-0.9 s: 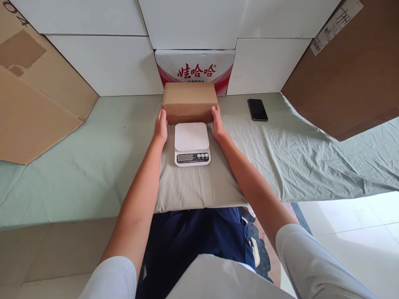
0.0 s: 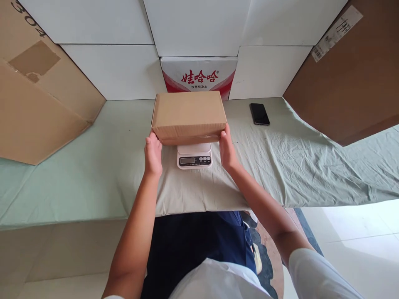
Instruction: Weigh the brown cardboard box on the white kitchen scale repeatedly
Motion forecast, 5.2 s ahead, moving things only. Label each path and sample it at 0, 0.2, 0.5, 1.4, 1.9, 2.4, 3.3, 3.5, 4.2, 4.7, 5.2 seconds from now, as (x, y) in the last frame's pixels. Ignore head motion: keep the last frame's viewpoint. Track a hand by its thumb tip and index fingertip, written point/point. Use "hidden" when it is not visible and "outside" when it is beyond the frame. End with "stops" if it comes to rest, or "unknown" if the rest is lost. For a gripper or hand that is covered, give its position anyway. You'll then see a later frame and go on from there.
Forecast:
small brown cardboard box: (189, 117) (191, 121) (192, 124) (193, 125) (193, 125) (193, 125) (195, 99) (194, 103) (194, 106) stops
left hand: (145, 137)/(164, 124) (148, 144)/(165, 129) (151, 146)/(166, 130) (152, 146)/(167, 130) (143, 145)/(154, 127) (152, 146)/(165, 129) (160, 104)/(172, 97) (162, 108)/(172, 103) (162, 110)/(171, 106) (147, 109)/(153, 103) (161, 109)/(170, 105)
right hand: (222, 130)/(218, 113) (225, 137)/(222, 119) (226, 138)/(220, 122) (229, 136)/(221, 123) (236, 136)/(232, 120) (228, 137)/(221, 122) (222, 103)/(219, 93) (219, 108)/(216, 100) (218, 111)/(217, 101) (230, 107)/(231, 101) (219, 109)/(214, 101)

